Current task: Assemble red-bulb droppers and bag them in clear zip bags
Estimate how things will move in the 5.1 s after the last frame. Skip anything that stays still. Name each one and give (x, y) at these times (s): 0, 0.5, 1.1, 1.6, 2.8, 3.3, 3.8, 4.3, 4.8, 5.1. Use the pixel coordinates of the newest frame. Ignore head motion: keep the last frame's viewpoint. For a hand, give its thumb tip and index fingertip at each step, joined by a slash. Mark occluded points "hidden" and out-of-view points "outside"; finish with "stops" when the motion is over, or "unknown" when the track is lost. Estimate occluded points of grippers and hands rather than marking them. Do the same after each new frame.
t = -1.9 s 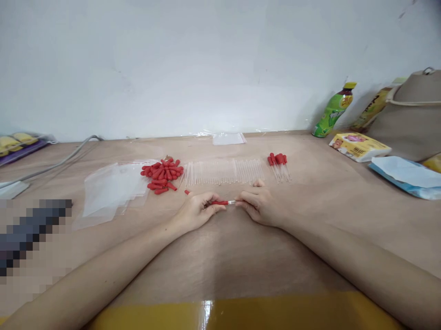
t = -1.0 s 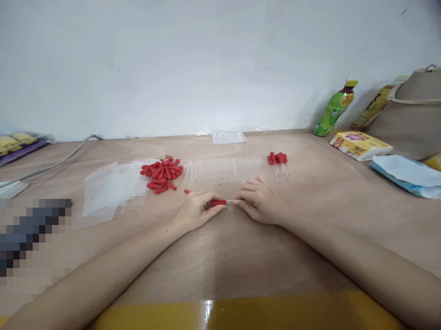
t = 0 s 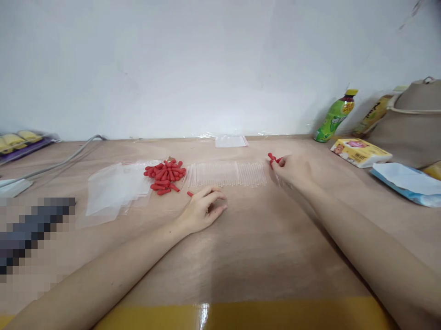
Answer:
clear glass dropper tube: (278, 165) (272, 173) hidden hidden (275, 177) (275, 177) (275, 177) (275, 177) (275, 177) hidden
red rubber bulb: (189, 193) (189, 193) (194, 197) (210, 188) (216, 196) (219, 203) (219, 203) (220, 206) (226, 188) (265, 155)
clear glass dropper tube: hidden hidden hidden (263, 159) (231, 196) (232, 202) (233, 203) (231, 205) (239, 193) (271, 165)
left hand: (224, 207)/(227, 201) (225, 207)/(228, 203) (196, 201)/(199, 199) (212, 190)/(217, 186) (220, 199)/(221, 195) (221, 205)/(224, 205) (222, 207)/(225, 206) (224, 210)/(227, 208) (221, 201)/(224, 185) (220, 201)/(224, 188)
right hand: (274, 163)/(278, 169) (269, 166)/(273, 171) (265, 171)/(267, 173) (263, 160)/(266, 165) (240, 200)/(232, 197) (240, 202)/(232, 201) (240, 202)/(235, 203) (234, 205)/(233, 209) (243, 194)/(239, 197) (268, 164)/(274, 171)

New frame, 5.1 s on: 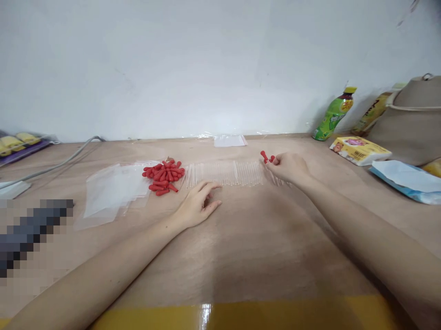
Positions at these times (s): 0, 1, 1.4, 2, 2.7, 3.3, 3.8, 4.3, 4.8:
clear glass dropper tube: (270, 164) (268, 174) hidden hidden (269, 175) stops
red rubber bulb: (174, 188) (174, 188) (175, 190) (175, 188) (216, 197) (215, 196) (216, 201) stops
clear glass dropper tube: hidden hidden hidden (257, 181) (232, 191) (230, 195) (230, 200) (232, 204) (230, 204)
left hand: (218, 201)/(223, 187) (219, 203)/(221, 200) (185, 186)/(185, 190) (175, 187)/(175, 193) (220, 201)/(222, 195) (220, 200)/(220, 199) (219, 204)/(222, 204) (222, 208)/(223, 207) (222, 208)/(224, 205)
right hand: (266, 163)/(273, 171) (260, 173)/(264, 171) unknown

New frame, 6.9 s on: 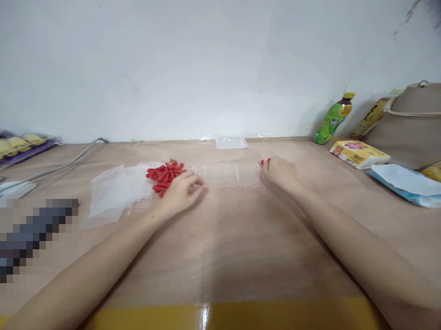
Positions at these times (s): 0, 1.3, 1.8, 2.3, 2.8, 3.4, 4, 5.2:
red rubber bulb: hidden (194, 171) (213, 195) (216, 198) (218, 205) (217, 207) (252, 156) (260, 163)
clear glass dropper tube: (263, 161) (239, 191) (230, 195) (230, 200) (232, 205) (230, 207) (262, 168) hidden
left hand: (204, 186)/(203, 187) (193, 176)/(196, 166) (219, 197)/(215, 193) (220, 202)/(222, 200) (222, 209)/(224, 205) (223, 210)/(224, 207) (217, 204)/(220, 190) (218, 205)/(221, 197)
right hand: (264, 164)/(267, 168) (247, 195)/(241, 195) (240, 200)/(236, 200) (239, 203)/(235, 204) (240, 203)/(235, 205) (233, 205)/(236, 212) (261, 171)/(260, 176) (260, 173)/(261, 176)

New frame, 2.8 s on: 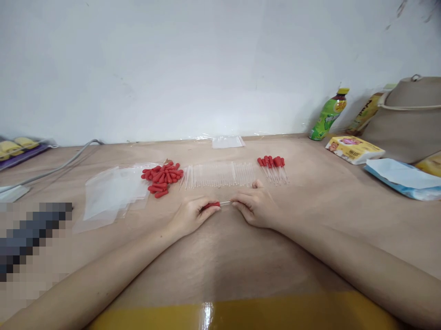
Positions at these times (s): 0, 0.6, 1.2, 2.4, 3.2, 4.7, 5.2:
red rubber bulb: (213, 204) (213, 207) (247, 155) (255, 161) stops
clear glass dropper tube: (227, 204) (225, 206) (257, 166) hidden hidden (262, 175) (262, 175)
red rubber bulb: hidden hidden hidden hidden (146, 170) (208, 204) (212, 201)
clear glass dropper tube: hidden hidden hidden hidden (243, 179) (235, 190) (226, 201)
left hand: (218, 208)/(220, 205) (219, 209)/(220, 206) (213, 204)/(216, 189) (214, 204)/(217, 197) (155, 169)/(155, 169) (209, 204)/(213, 203) (214, 204)/(216, 202)
right hand: (236, 202)/(231, 204) (230, 204)/(232, 210) (256, 169)/(256, 174) (256, 171)/(257, 174) (246, 180)/(248, 182) (245, 193)/(240, 192) (235, 204)/(231, 204)

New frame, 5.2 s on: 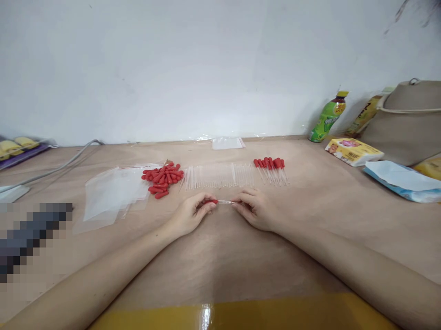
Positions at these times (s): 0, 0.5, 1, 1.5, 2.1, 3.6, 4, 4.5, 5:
red rubber bulb: (212, 202) (214, 207) (213, 208) (214, 208) (270, 153) hidden hidden hidden hidden
clear glass dropper tube: (227, 202) (227, 205) (228, 206) (227, 207) (279, 163) hidden hidden hidden hidden
left hand: (214, 205)/(217, 203) (216, 209)/(220, 208) (220, 211)/(221, 207) (220, 211)/(222, 208) (212, 205)/(214, 201) (185, 186)/(181, 188) (166, 195)/(166, 196) (166, 193)/(165, 198) (159, 196)/(153, 201)
right hand: (236, 205)/(231, 205) (236, 205)/(232, 207) (234, 205)/(236, 210) (230, 204)/(234, 213) (275, 165)/(278, 173) (258, 174)/(257, 177) (254, 180)/(256, 182) (253, 191)/(256, 193) (252, 192)/(256, 194)

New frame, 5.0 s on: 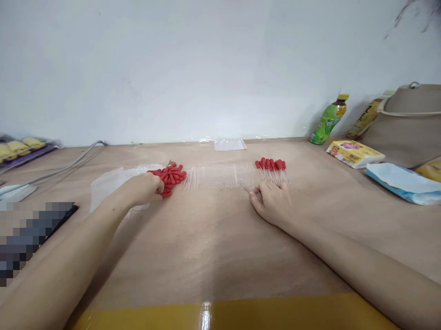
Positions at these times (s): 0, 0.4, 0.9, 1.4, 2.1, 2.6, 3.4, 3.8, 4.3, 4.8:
red rubber bulb: (163, 193) (195, 204) (215, 201) (216, 203) (217, 206) (216, 207) (257, 157) (274, 159) hidden hidden
clear glass dropper tube: (247, 188) (245, 188) (231, 201) (230, 203) (232, 205) (229, 207) (268, 165) (280, 167) hidden hidden
left hand: (162, 196)/(156, 201) (188, 209)/(188, 210) (217, 202)/(218, 203) (218, 206)/(221, 206) (221, 209)/(223, 208) (222, 211)/(224, 208) (216, 207)/(219, 200) (216, 207)/(219, 204) (216, 208)/(220, 204) (215, 206)/(216, 202)
right hand: (254, 193)/(258, 195) (253, 192)/(253, 195) (244, 203)/(239, 203) (240, 205)/(235, 206) (241, 205)/(236, 206) (235, 206)/(235, 211) (267, 168)/(267, 175) (278, 167)/(281, 171) (264, 169)/(266, 175) (254, 175)/(255, 177)

